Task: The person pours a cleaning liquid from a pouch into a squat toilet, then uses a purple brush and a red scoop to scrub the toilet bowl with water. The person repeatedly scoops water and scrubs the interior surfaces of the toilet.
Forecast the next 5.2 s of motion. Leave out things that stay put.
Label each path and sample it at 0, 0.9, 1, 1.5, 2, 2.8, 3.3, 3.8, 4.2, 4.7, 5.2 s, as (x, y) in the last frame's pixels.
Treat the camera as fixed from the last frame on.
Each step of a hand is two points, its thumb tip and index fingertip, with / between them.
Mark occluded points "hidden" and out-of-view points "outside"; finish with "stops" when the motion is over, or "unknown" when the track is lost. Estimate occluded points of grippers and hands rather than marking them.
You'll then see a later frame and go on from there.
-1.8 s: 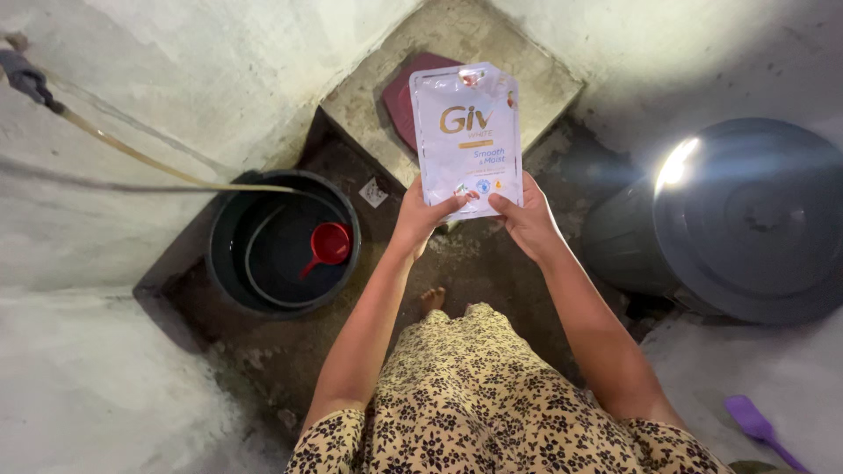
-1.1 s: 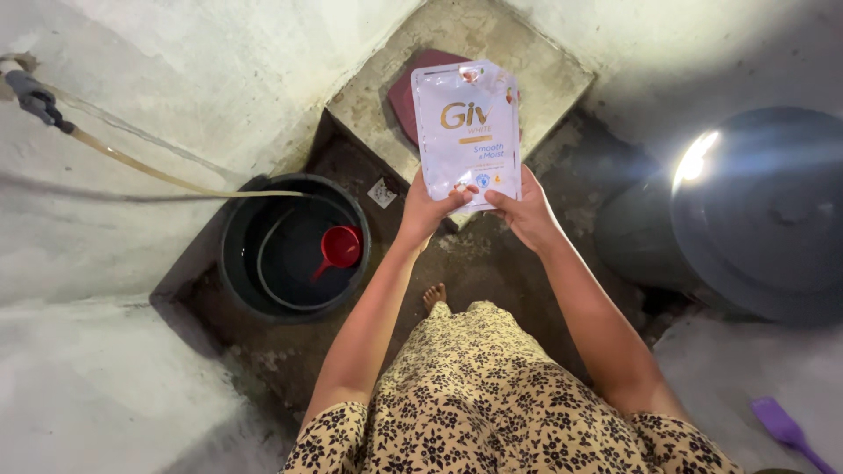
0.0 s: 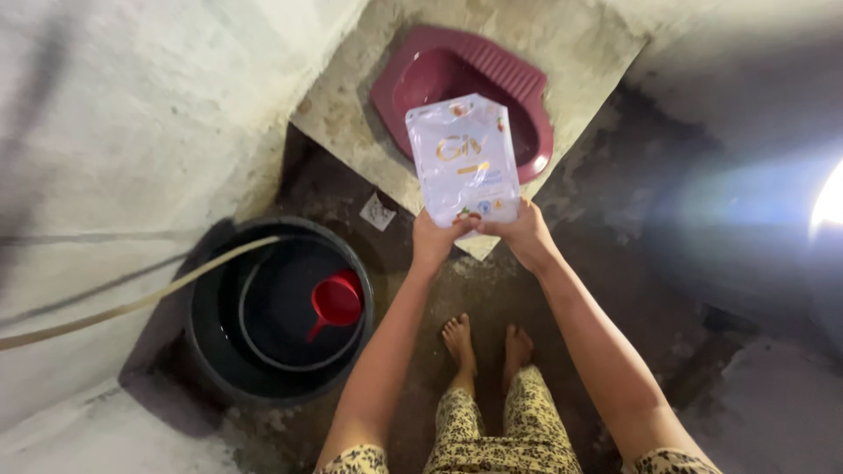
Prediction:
white Giv soap pouch: (464, 162) (464, 121) (466, 125) (469, 154) (470, 150) (482, 137) (491, 150) (489, 156) (492, 147) (489, 142) (469, 123)
left hand: (474, 222)/(462, 207) (453, 146)/(462, 156) (458, 154)/(462, 154) (472, 166)/(470, 158) (453, 154)/(464, 156) (493, 166)/(476, 131) (480, 159)/(479, 148) (474, 152)/(474, 153) (475, 145)/(480, 145) (474, 135)/(477, 130) (444, 124)/(453, 119)
right hand: (478, 228)/(478, 205) (493, 132)/(487, 134) (492, 147)/(488, 132) (475, 169)/(476, 152) (492, 148)/(485, 153) (501, 152)/(477, 145) (495, 159)/(497, 132) (504, 142)/(504, 147) (514, 135)/(548, 101) (482, 139)/(479, 120) (449, 124)/(451, 104)

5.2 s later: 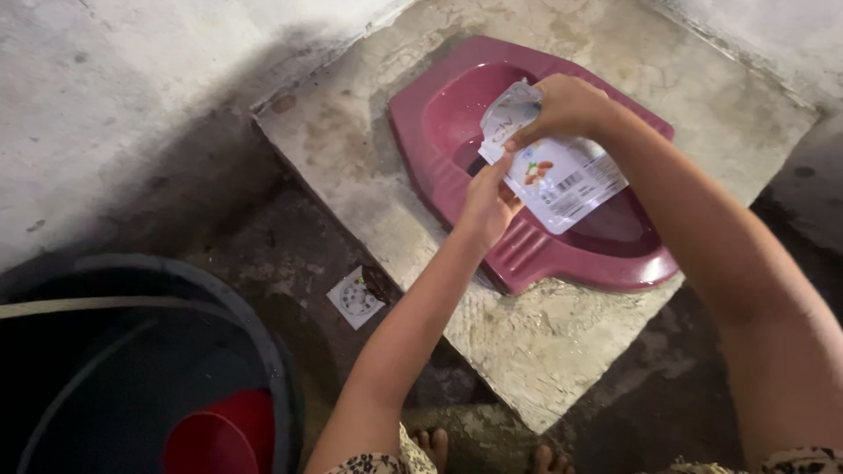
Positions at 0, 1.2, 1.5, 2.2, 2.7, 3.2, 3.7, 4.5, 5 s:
white Giv soap pouch: (551, 161) (525, 140) (496, 125) (487, 33) (575, 19) (642, 42) (699, 89) (776, 147) (727, 219)
left hand: (504, 154)/(518, 155) (337, 158)/(331, 154) (337, 149)/(326, 148) (339, 122)/(332, 118) (416, 108)/(415, 93) (440, 112)/(441, 97) (449, 118)/(450, 100) (462, 130)/(467, 112) (466, 149)/(474, 131)
right hand: (517, 150)/(524, 123) (493, 129)/(498, 124) (457, 125)/(467, 114) (454, 8)/(462, 10) outside (606, 6)/(612, 3) (670, 63)/(675, 59) (763, 125)/(764, 114) (695, 192)/(709, 183)

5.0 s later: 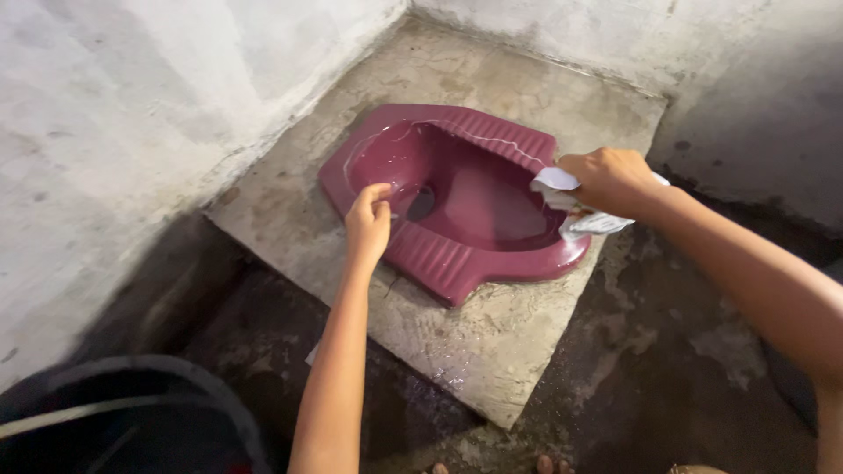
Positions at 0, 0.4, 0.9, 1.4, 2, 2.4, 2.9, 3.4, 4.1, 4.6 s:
white Giv soap pouch: (593, 201) (549, 198) (530, 171) (488, 152) (527, 184) (537, 186) (545, 176) (552, 172) (592, 170) (594, 194)
left hand: (382, 201)/(385, 185) (369, 208)/(373, 192) (370, 211)/(373, 194) (369, 209)/(372, 194) (382, 210)/(385, 194) (415, 193)/(410, 174) (476, 160)/(480, 143) (478, 162)/(477, 150) (392, 176)/(374, 147) (376, 200)/(363, 173)
right hand: (562, 187)/(571, 178) (527, 194)/(524, 170) (510, 169)/(513, 156) (456, 141)/(465, 134) (489, 149)/(497, 138) (503, 157)/(490, 150) (507, 158)/(497, 145) (505, 154)/(500, 139) (537, 143)/(547, 127) (534, 185)/(532, 170)

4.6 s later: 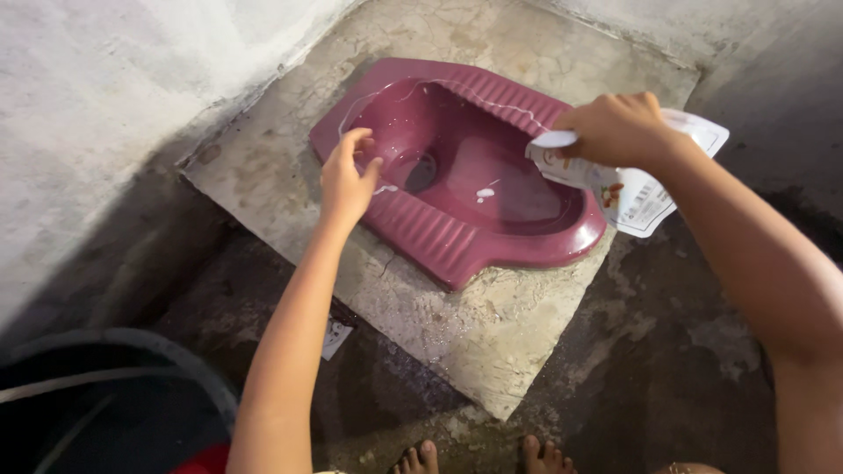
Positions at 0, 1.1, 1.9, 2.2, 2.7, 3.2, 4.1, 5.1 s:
white Giv soap pouch: (624, 169) (632, 161) (584, 105) (616, 36) outside hidden hidden hidden
left hand: (379, 161)/(366, 129) (390, 175)/(388, 156) (505, 181)/(505, 165) (518, 155)/(515, 150) (520, 247)/(510, 251) unknown
right hand: (558, 155)/(556, 137) (578, 156)/(558, 148) (583, 91)/(568, 78) (617, 87)/(608, 73) outside/(832, 207) unknown

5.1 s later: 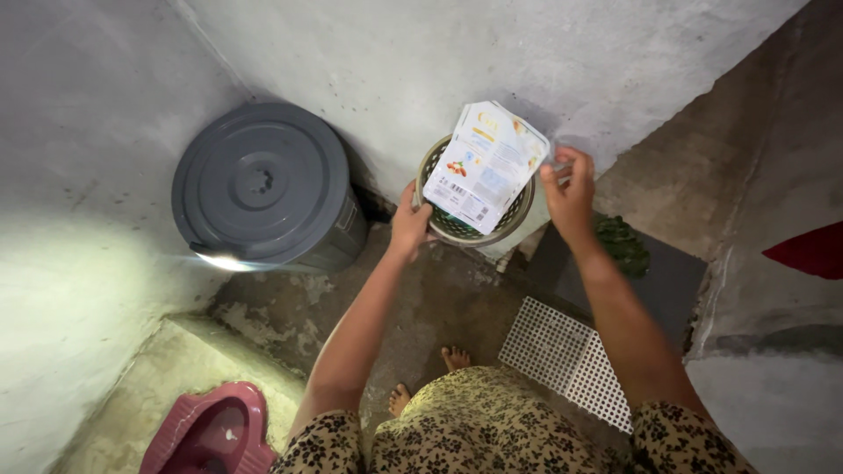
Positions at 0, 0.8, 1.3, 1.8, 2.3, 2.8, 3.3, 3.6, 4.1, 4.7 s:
white Giv soap pouch: (486, 166) (417, 154) (440, 154) (479, 148) (475, 168) (461, 184) (461, 184) (461, 184) hidden hidden
purple long-handled brush: hidden (486, 154) (506, 188) (518, 220) (518, 243) (521, 260) (473, 322) (395, 388) outside outside
round olive plastic basket: (476, 192) (412, 180) (437, 180) (471, 174) (469, 190) (459, 201) (459, 201) (459, 201) hidden hidden
left hand: (430, 205)/(421, 179) (379, 214)/(365, 191) (398, 207)/(387, 185) (431, 198)/(418, 173) (432, 213)/(420, 191) (426, 220)/(410, 206) (410, 272)/(393, 256) (386, 375)/(397, 370) outside outside
right hand: (541, 167)/(559, 149) (481, 136)/(489, 136) (519, 162)/(519, 164) (512, 179)/(518, 182) (510, 197)/(516, 203) (520, 217)/(526, 214) (457, 284)/(461, 286) (368, 405)/(369, 392) outside outside

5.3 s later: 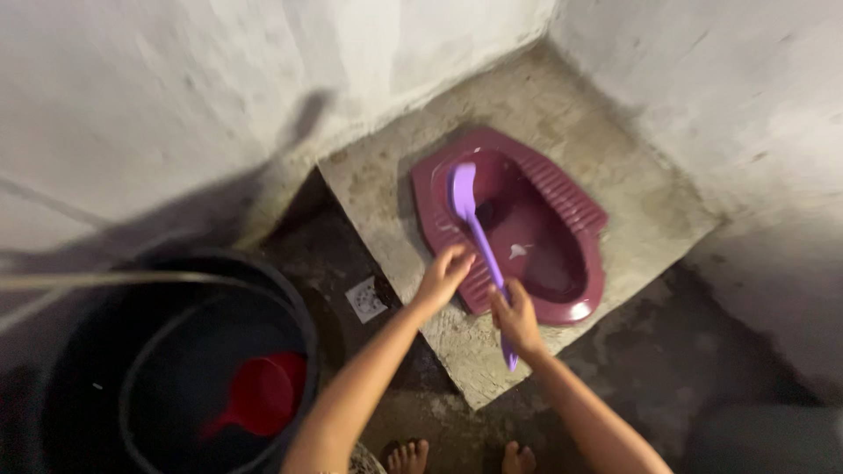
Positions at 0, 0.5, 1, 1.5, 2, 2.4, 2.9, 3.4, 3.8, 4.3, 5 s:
purple long-handled brush: (486, 257) (471, 269) (400, 282) (392, 296) (411, 293) (424, 298) (544, 291) (596, 308) (563, 300) (590, 290) (632, 275)
red water scoop: (265, 394) (265, 394) (265, 394) outside outside outside (375, 392) (506, 336) (489, 325) (480, 227) (589, 224)
left hand: (472, 260)/(470, 253) (417, 277)/(414, 261) (288, 359)/(263, 351) (276, 378)/(266, 382) (268, 364)/(262, 365) (266, 381)/(270, 391) (322, 328)/(327, 339) (467, 283)/(457, 294) (451, 272)/(441, 279) (457, 199)/(442, 197) (560, 222)/(546, 208)
right hand: (492, 291)/(491, 291) (463, 292)/(465, 281) (406, 309)/(406, 299) (400, 321)/(401, 310) (416, 317)/(417, 307) (429, 321)/(430, 311) (534, 309)/(539, 301) (586, 324)/(589, 316) (556, 311)/(555, 307) (585, 304)/(582, 298) (621, 283)/(623, 279)

